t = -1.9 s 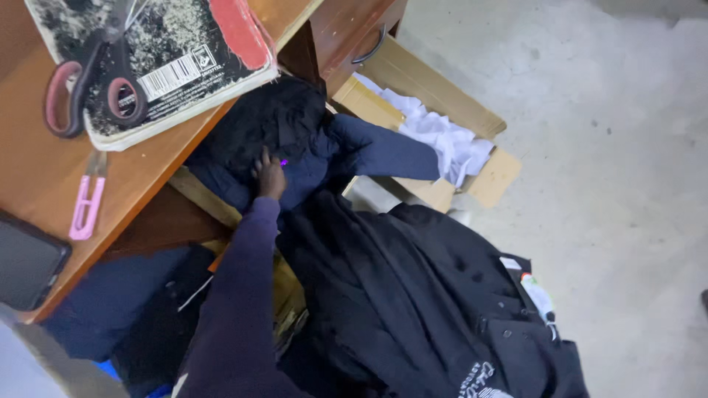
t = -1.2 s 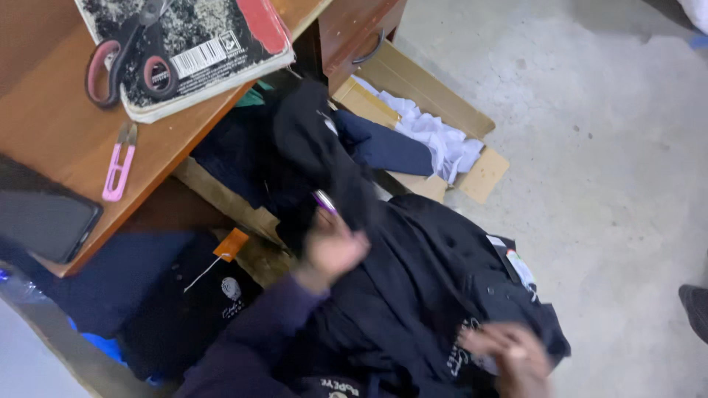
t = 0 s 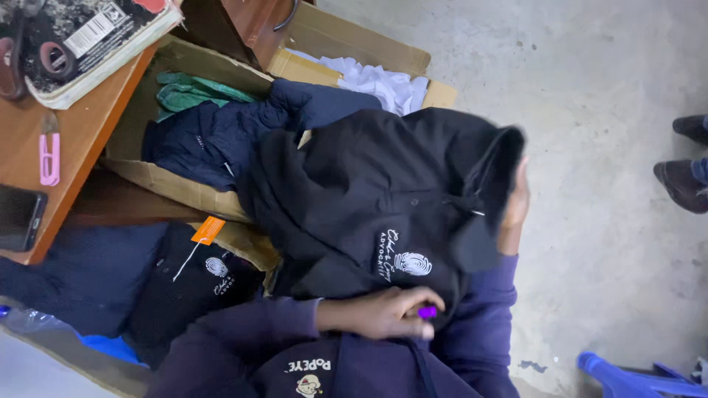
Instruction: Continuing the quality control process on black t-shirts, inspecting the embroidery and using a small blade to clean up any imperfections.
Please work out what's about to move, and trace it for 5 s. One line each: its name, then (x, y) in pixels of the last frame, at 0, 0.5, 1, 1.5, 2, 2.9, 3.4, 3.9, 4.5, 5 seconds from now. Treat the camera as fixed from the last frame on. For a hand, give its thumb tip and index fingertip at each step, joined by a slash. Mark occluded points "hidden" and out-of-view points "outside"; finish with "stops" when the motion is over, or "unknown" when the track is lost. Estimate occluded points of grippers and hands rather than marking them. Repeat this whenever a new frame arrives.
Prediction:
black polo shirt with white embroidered logo: (382, 210) (378, 220) (384, 221) (373, 224) (366, 224) (376, 216) (377, 216) (375, 218) stops
purple lighter: (426, 313) (376, 312) (240, 182) outside hidden hidden hidden hidden hidden hidden
pink thread snips: (50, 150) (50, 150) (50, 150) (50, 150) (165, 191) (379, 223) (380, 221) (382, 218) (380, 221) (381, 235)
left hand: (428, 339)/(436, 314) (382, 327)/(381, 321) (250, 200)/(235, 179) (28, 137)/outside (179, 195)/(178, 187) (383, 241)/(397, 224) (383, 238)/(396, 225) (385, 235)/(396, 226) (381, 239)/(394, 224) (382, 249)/(388, 231)
right hand: (520, 168)/(499, 158) (445, 263)/(479, 242) (411, 260)/(413, 244) (410, 262)/(412, 239) (408, 270)/(411, 248) (427, 275)/(418, 243) (433, 271)/(423, 246) (432, 276)/(423, 247) (437, 279)/(428, 249) (439, 281)/(428, 252)

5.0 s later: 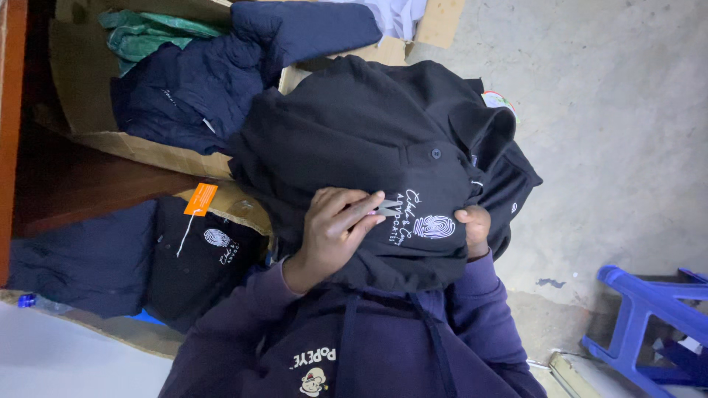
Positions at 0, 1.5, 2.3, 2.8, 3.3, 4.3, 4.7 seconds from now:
right hand: (454, 234)/(439, 203) (457, 222)/(428, 190) stops

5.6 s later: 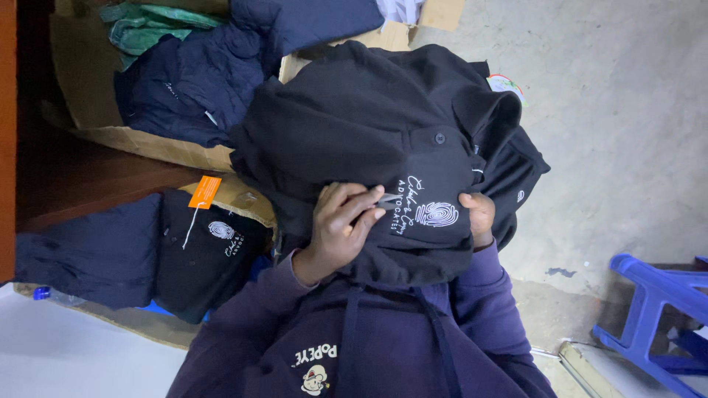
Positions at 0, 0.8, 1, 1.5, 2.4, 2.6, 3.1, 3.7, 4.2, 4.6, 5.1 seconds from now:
pink thread snips: (379, 200) (379, 199) (380, 198) (371, 212) (378, 208) (379, 205) (376, 209) (374, 213) (375, 212) stops
left hand: (384, 213)/(385, 195) (381, 211)/(384, 195) (382, 207)/(386, 196) (376, 224)/(376, 204) (381, 218)/(384, 205) (380, 216)/(382, 202) (379, 220)/(382, 204) (376, 227)/(379, 209) (377, 225)/(381, 207) (381, 223)/(385, 210) (380, 219)/(384, 207)

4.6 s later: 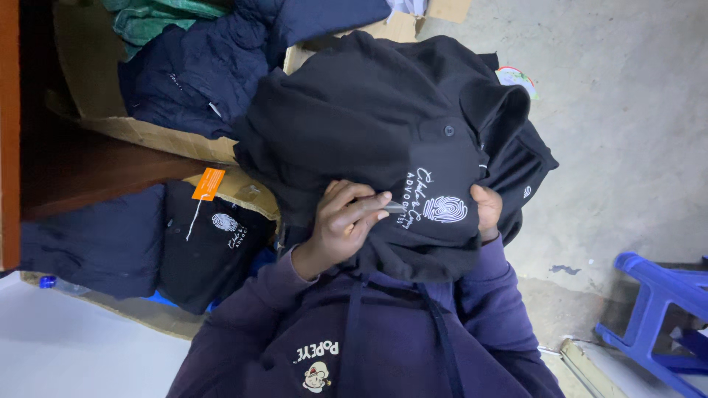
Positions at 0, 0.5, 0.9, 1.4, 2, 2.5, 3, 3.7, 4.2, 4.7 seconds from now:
pink thread snips: (385, 207) (384, 203) (372, 198) (397, 194) (388, 207) (391, 207) (383, 201) (386, 208) (387, 211) (384, 206)
left hand: (387, 217)/(391, 204) (386, 212)/(391, 200) (403, 210)/(392, 166) (405, 206)/(420, 177) (390, 224)/(396, 201) (394, 220)/(399, 201) (388, 211)/(391, 196) (390, 222)/(395, 203) (390, 223)/(398, 203) (386, 218)/(391, 203)
right hand: (479, 192)/(438, 176) (479, 191)/(442, 178) (442, 231)/(419, 189) (449, 207)/(444, 212) (451, 198)/(442, 202) (448, 196)/(439, 202) (451, 195)/(444, 201) (448, 197)/(438, 202) (447, 196)/(438, 200) (449, 196)/(444, 202)

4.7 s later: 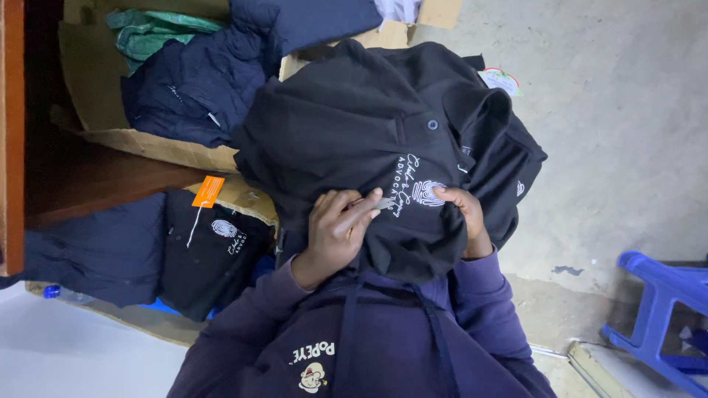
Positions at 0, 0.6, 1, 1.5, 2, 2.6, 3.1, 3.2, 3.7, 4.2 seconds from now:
right hand: (443, 196)/(438, 202) (443, 193)/(434, 201) (446, 193)/(435, 195) (444, 191)/(432, 194) (442, 195)/(432, 198) (437, 202)/(426, 202) (435, 212)/(426, 195) (435, 212)/(427, 195) (435, 214)/(427, 199) (440, 210)/(434, 195)

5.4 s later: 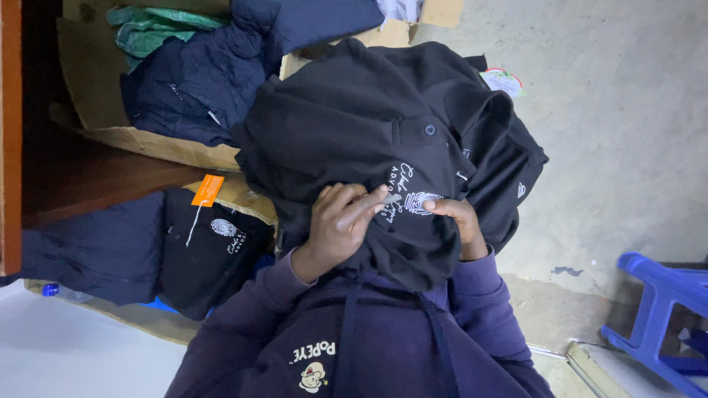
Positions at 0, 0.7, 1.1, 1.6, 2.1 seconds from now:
pink thread snips: (381, 200) (378, 190) (381, 184) stops
left hand: (381, 210)/(388, 198) (381, 202)/(386, 183) (383, 198)/(390, 176) stops

